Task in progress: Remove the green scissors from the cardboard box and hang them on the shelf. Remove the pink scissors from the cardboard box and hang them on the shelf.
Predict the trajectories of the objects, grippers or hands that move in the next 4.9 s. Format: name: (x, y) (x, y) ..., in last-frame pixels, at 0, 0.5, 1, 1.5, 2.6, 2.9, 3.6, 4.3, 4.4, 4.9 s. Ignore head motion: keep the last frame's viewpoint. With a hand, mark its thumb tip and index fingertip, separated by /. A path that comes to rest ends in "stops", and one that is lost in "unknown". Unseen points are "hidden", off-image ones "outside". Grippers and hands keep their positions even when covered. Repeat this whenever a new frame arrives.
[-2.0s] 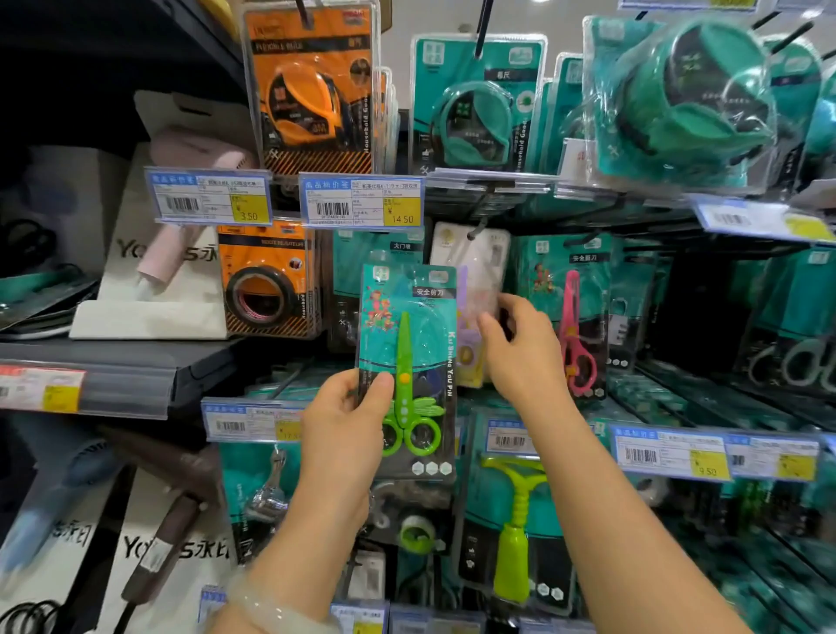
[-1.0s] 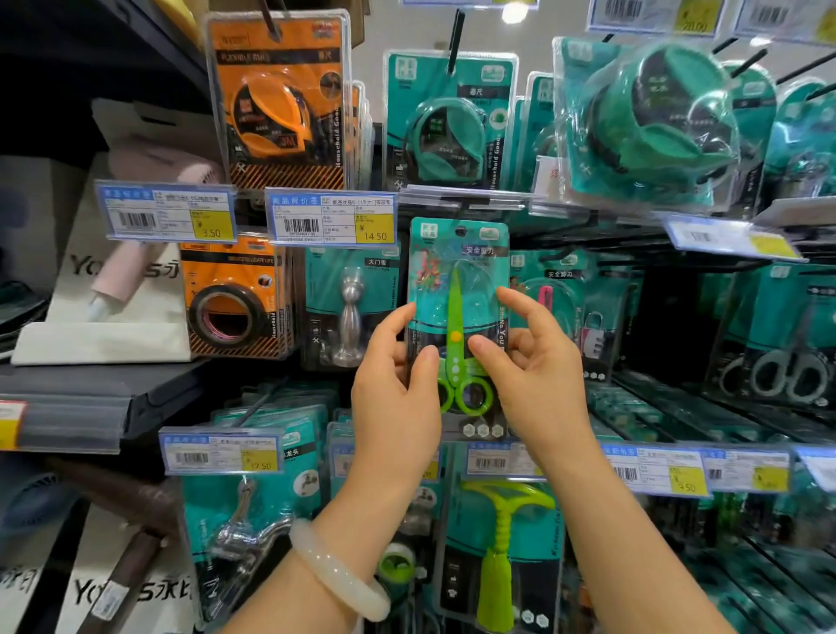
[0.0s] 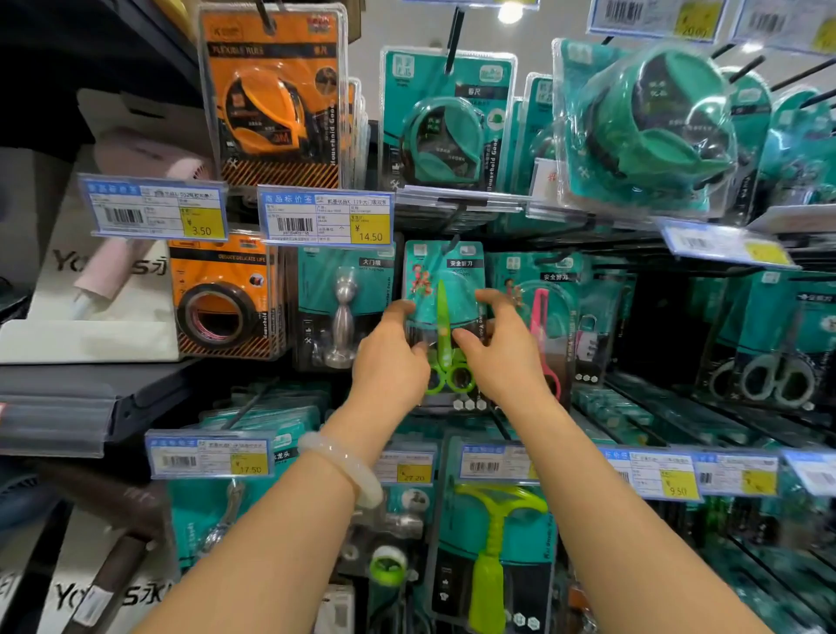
left hand: (422, 336)/(415, 297) (477, 399)/(471, 345) outside outside outside outside outside outside outside outside
right hand: (458, 325)/(473, 287) (498, 391)/(496, 363) outside unknown

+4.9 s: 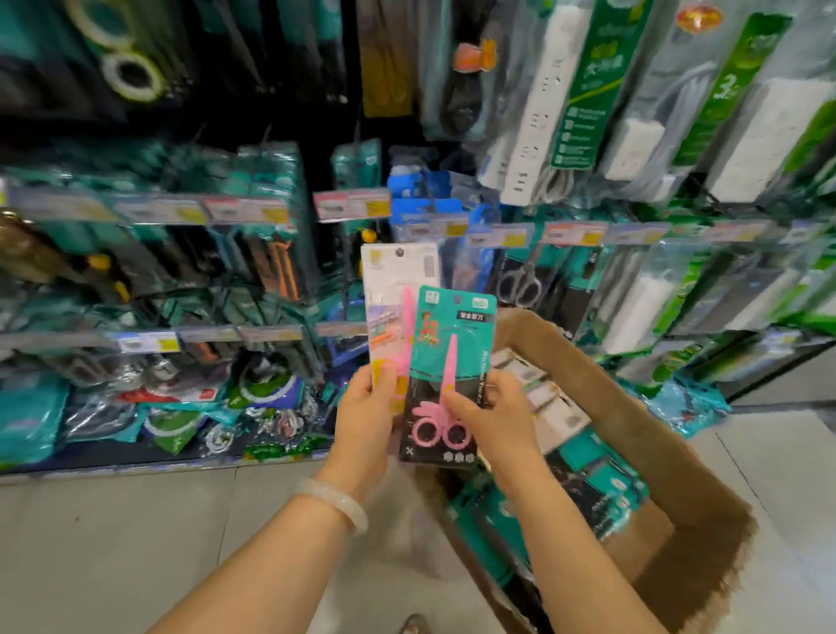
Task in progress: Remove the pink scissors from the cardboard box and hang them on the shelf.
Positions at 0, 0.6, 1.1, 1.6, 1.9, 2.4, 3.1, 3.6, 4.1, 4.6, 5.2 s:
pink scissors in teal pack: (448, 376) outside outside outside outside outside outside outside outside hidden hidden
pink scissors in white and yellow pack: (395, 333) outside outside hidden outside outside outside outside outside outside outside
left hand: (391, 361)/(406, 367) outside outside unknown
right hand: (443, 391)/(459, 379) outside outside outside outside unknown

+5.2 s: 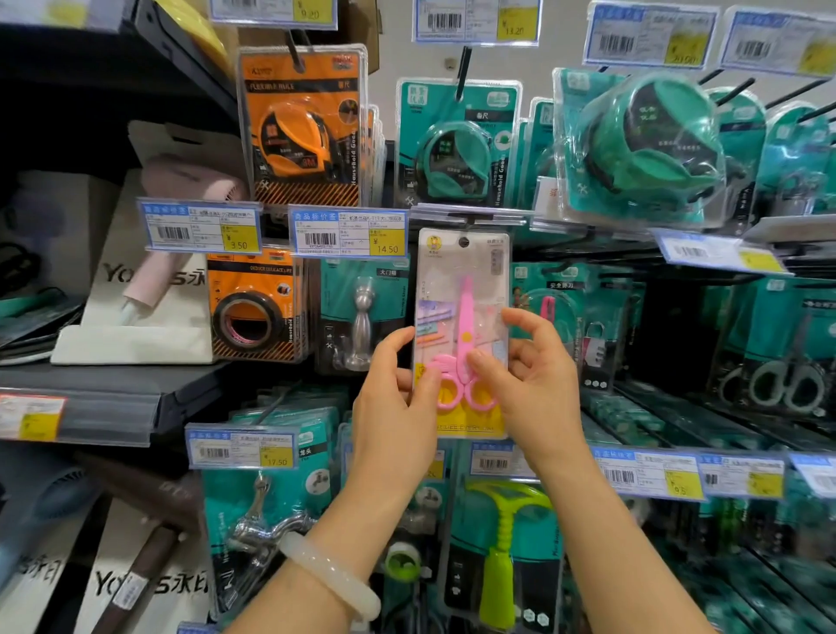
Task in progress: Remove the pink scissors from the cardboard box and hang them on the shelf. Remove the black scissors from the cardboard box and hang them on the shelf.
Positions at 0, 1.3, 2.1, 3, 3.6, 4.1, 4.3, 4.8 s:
left hand: (440, 357)/(420, 317) (609, 487)/(621, 438) unknown
right hand: (468, 349)/(495, 309) (649, 534)/(636, 504) unknown

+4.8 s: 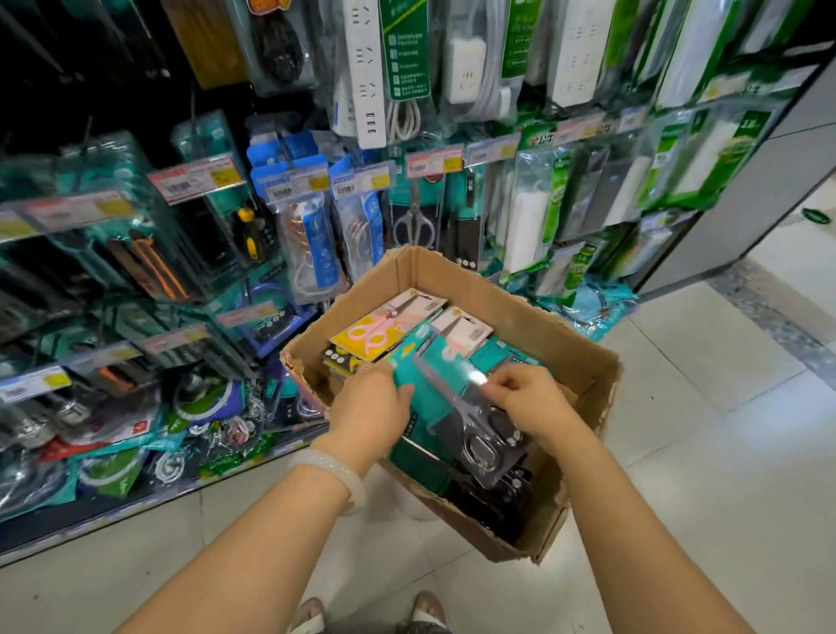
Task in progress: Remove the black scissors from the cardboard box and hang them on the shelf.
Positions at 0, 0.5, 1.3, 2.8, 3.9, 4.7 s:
black scissors in teal pack: (457, 405) (420, 355) (388, 346) outside outside outside
black scissors in teal pack: (451, 481) (451, 481) (464, 471) outside outside outside
left hand: (409, 380)/(390, 367) (417, 366)/(418, 356) (372, 344)/(372, 349) outside outside outside
right hand: (480, 383)/(482, 391) (467, 359)/(456, 375) (477, 434)/(479, 431) (82, 283)/(70, 288) outside (11, 68)/(26, 78)

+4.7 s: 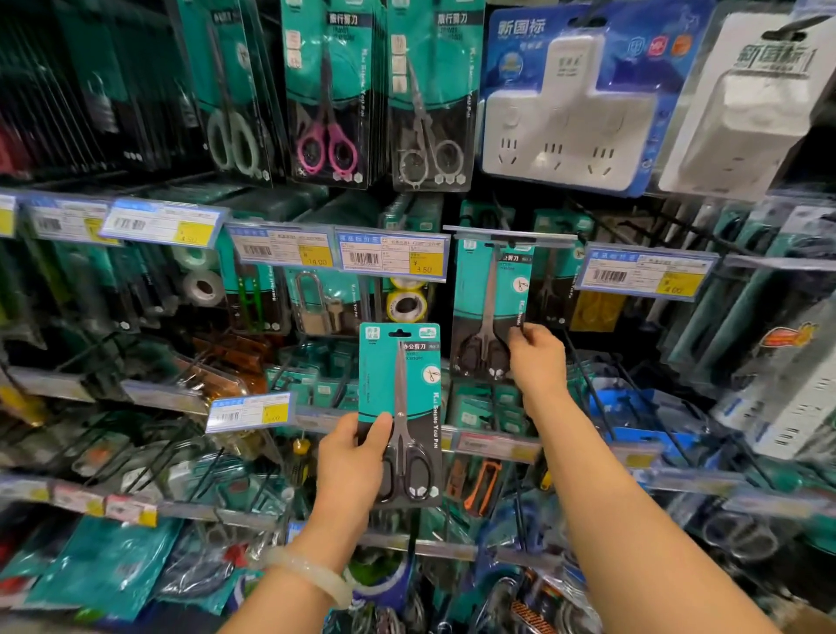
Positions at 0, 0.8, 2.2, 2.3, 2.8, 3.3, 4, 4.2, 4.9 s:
black scissors in teal pack: (400, 413) (497, 344) (484, 295) stops
left hand: (383, 409)/(389, 416) (462, 353)/(459, 350) (520, 463)/(517, 431) (525, 527)/(523, 492) outside outside outside outside outside
right hand: (509, 327)/(506, 329) (512, 354)/(513, 345) (533, 477)/(526, 462) (536, 544)/(529, 523) outside outside outside outside outside

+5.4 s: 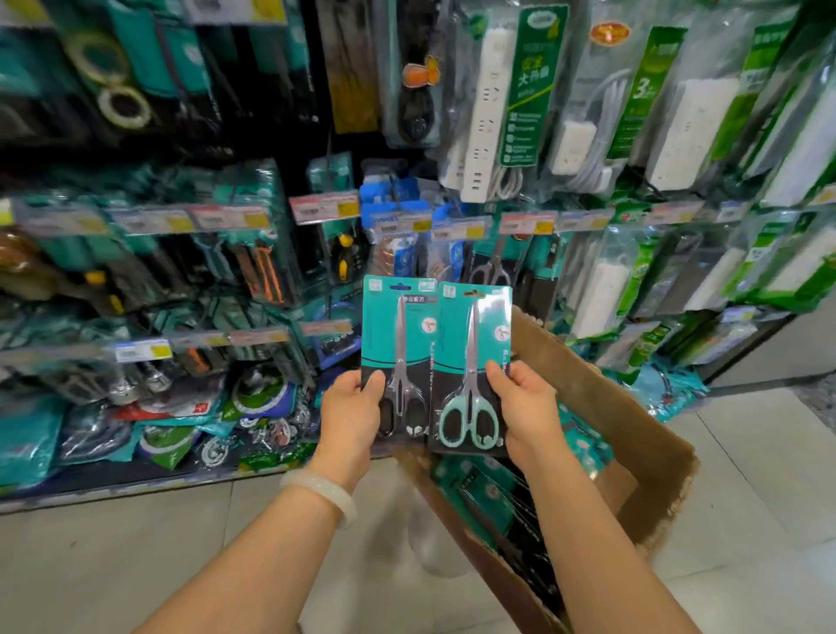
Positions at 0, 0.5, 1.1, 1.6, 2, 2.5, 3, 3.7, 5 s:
mint-handled scissors in teal pack: (470, 369) (290, 297) (147, 193) (146, 95) (154, 96) (155, 67) hidden hidden hidden
black scissors in teal pack: (397, 359) (214, 297) (74, 190) (100, 164) (83, 160) (109, 165) (138, 96) (158, 89) (164, 72)
left hand: (378, 370)/(390, 378) (214, 309)/(212, 334) (82, 206)/(95, 219) (100, 184)/(112, 194) (83, 182)/(90, 189) (104, 182)/(116, 188) (123, 122)/(133, 124) (134, 109)/(151, 121) (209, 389)/(225, 371)
right hand: (484, 366)/(474, 371) (314, 290)/(310, 312) (186, 194)/(196, 214) (171, 92)/(180, 121) (179, 92)/(188, 125) (161, 110)/(189, 114) (175, 106)/(164, 98) (188, 96)/(183, 98) (248, 386)/(253, 375)

